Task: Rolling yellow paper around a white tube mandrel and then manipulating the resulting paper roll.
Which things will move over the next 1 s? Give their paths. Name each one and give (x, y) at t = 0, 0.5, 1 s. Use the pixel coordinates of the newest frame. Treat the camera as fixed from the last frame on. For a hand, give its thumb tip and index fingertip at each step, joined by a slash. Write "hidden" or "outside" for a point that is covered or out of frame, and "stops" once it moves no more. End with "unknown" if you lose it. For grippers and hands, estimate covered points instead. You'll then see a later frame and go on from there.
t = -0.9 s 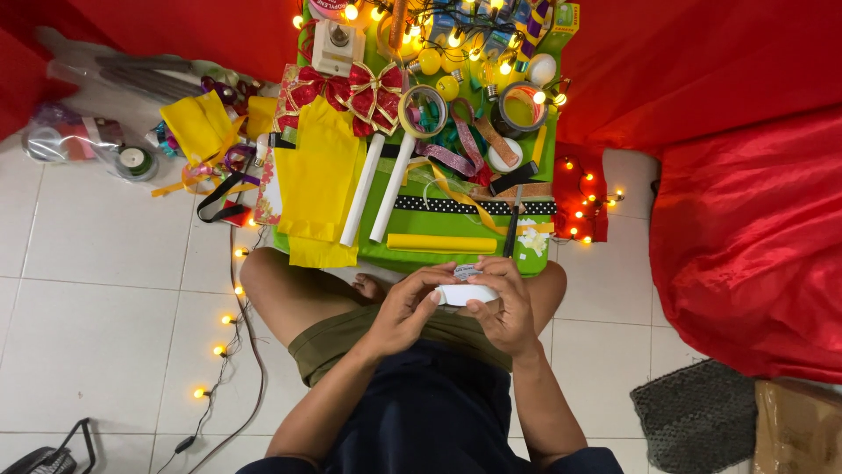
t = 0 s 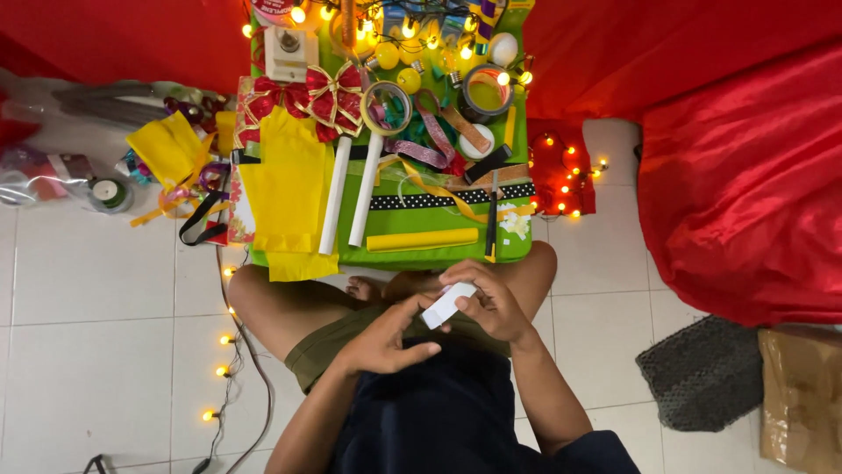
white tape roll: (449, 304) (411, 271) (390, 256)
left hand: (440, 348)/(440, 322) (408, 298)/(417, 292) (383, 280)/(403, 276)
right hand: (457, 299)/(441, 283) (480, 231)/(493, 219) (490, 238)/(503, 222)

